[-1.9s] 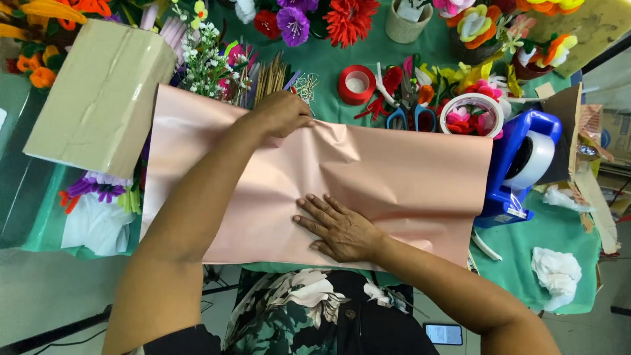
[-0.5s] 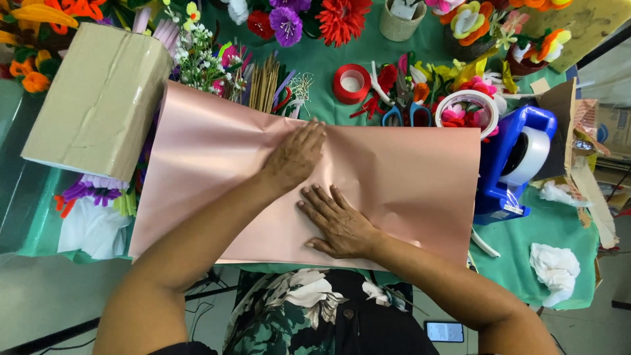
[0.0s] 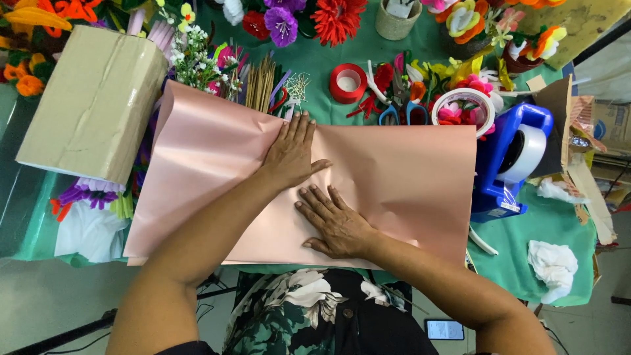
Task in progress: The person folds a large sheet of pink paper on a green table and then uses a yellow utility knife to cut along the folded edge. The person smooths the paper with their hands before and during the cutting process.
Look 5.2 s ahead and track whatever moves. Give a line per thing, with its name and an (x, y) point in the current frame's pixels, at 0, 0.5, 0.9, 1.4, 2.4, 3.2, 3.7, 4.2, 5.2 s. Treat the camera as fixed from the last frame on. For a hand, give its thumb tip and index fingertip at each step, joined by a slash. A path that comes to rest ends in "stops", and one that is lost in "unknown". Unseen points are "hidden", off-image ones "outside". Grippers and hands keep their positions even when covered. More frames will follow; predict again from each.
large pink paper sheet: (306, 189) (305, 188) (304, 189) (304, 190) (291, 188) (294, 188) (301, 188) (301, 188) (308, 187)
left hand: (331, 164)/(312, 123) (347, 171)/(334, 127) (328, 134)/(325, 119) (323, 127)/(320, 122) (327, 128)/(323, 128) (352, 126)/(337, 121) (396, 133)/(391, 125) (390, 123)/(382, 122) (387, 125)/(371, 125)
right hand: (303, 247)/(297, 204) (303, 248)/(298, 205) (303, 247)/(296, 205) (304, 246)/(297, 203) (502, 246)/(486, 235) (458, 246)/(468, 270) (457, 247)/(468, 269) (461, 243)/(466, 270) (453, 257)/(465, 277)

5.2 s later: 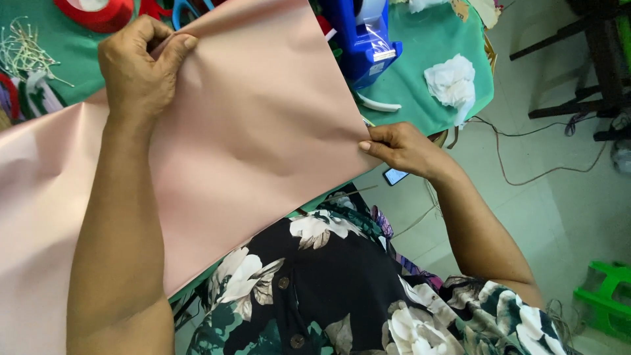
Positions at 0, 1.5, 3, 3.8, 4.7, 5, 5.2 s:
large pink paper sheet: (153, 187) (143, 193) (136, 207) (127, 217) (137, 215) (128, 218) (128, 217)
left hand: (193, 33)/(172, 46) (151, 80)/(145, 83) (154, 75)/(149, 75) (157, 79)/(155, 78) (148, 81)/(149, 77) stops
right hand: (360, 146)/(380, 158) (364, 147)/(390, 159) (365, 144)/(381, 161) (263, 58)/(259, 49) (169, 49)/(197, 53) (233, 9)/(257, 8) outside/(298, 3)

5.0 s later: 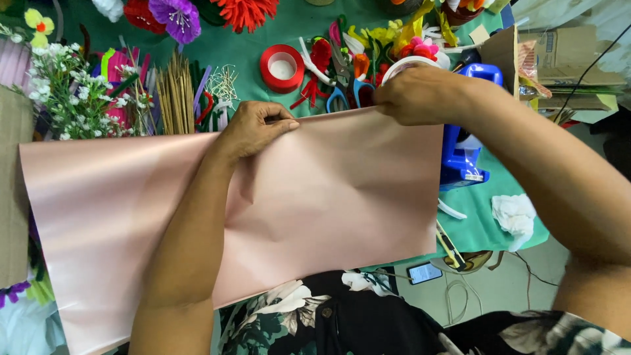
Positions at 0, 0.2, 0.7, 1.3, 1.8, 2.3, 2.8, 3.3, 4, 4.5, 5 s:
large pink paper sheet: (237, 215) (238, 215) (238, 217) (255, 201) (299, 164) (357, 97) (280, 87) (266, 86) (263, 89) (261, 100) (253, 94)
left hand: (297, 125)/(295, 126) (299, 125)/(297, 126) (299, 125)/(297, 126) (288, 122)/(285, 120) (285, 80)/(284, 74) outside (154, 45)/(157, 58) (180, 110)/(180, 96) (209, 168)/(207, 161) (205, 166)/(201, 162) (202, 166)/(196, 163)
right hand: (382, 106)/(396, 110) (416, 105)/(425, 116) (396, 95)/(397, 102) (333, 107)/(341, 109) (542, 78)/(577, 67) (492, 141)/(470, 84) (362, 65)/(357, 50) (350, 61)/(345, 26) (342, 68)/(330, 49) (362, 102)/(351, 96) (380, 168)/(387, 178)

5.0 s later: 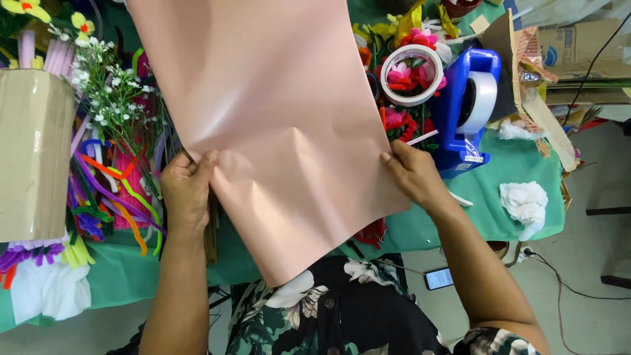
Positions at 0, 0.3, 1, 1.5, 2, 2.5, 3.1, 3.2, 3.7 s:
large pink paper sheet: (261, 84) (259, 82) (265, 89) (268, 94) (261, 90) (264, 97) (263, 102) (256, 107) (254, 108)
left hand: (215, 150)/(210, 147) (217, 182)/(213, 170) (240, 216)/(236, 205) (250, 241)/(245, 220) (254, 255)/(248, 223) (259, 254)/(256, 227) (269, 268)/(258, 224) (271, 265)/(260, 222) (279, 259)/(270, 217)
right hand: (383, 155)/(390, 165) (382, 154)/(388, 165) (388, 150)/(390, 164) (386, 153)/(393, 163) (376, 152)/(388, 168) (381, 156)/(387, 158) (383, 151)/(389, 149) (404, 149)/(408, 129) (301, 272)/(265, 257)

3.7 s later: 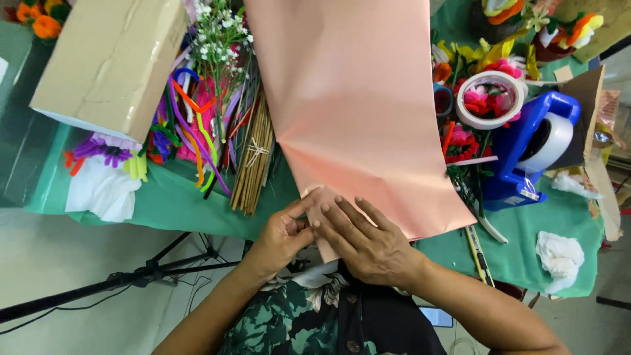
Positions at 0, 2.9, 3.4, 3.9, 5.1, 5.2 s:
large pink paper sheet: (347, 84) (368, 96) (343, 81) (350, 96) (356, 92) (347, 91)
left hand: (320, 230)/(321, 191) outside (379, 215)/(381, 224) (417, 198)/(392, 186) (288, 72)/(281, 51) (280, 72)/(273, 66)

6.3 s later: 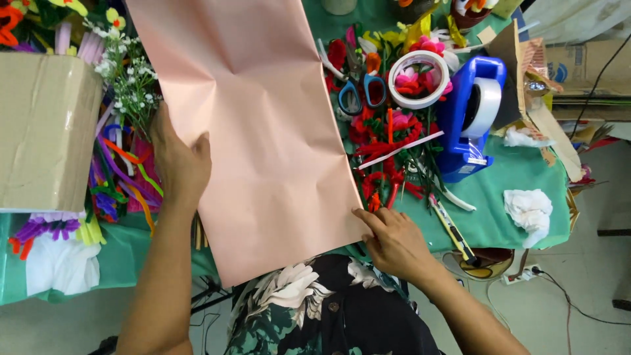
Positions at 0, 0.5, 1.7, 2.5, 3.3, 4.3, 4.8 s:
large pink paper sheet: (256, 123) (247, 114) (246, 116) (249, 114) (244, 121) stops
yellow utility knife: (451, 229) (451, 229) (451, 229) (451, 229) (478, 234) (410, 199) (396, 205)
left hand: (205, 137)/(163, 105) (348, 224)/(343, 186) (335, 223)/(351, 193) (334, 222)/(350, 194) (356, 235)/(358, 195) (354, 228)/(357, 193) (362, 236)/(353, 193)
right hand: (366, 237)/(355, 212) (369, 223)/(359, 208) (362, 251)/(358, 242) (447, 216)/(456, 211) (476, 249)/(473, 245) (416, 238)/(407, 190) (407, 235)/(391, 211)

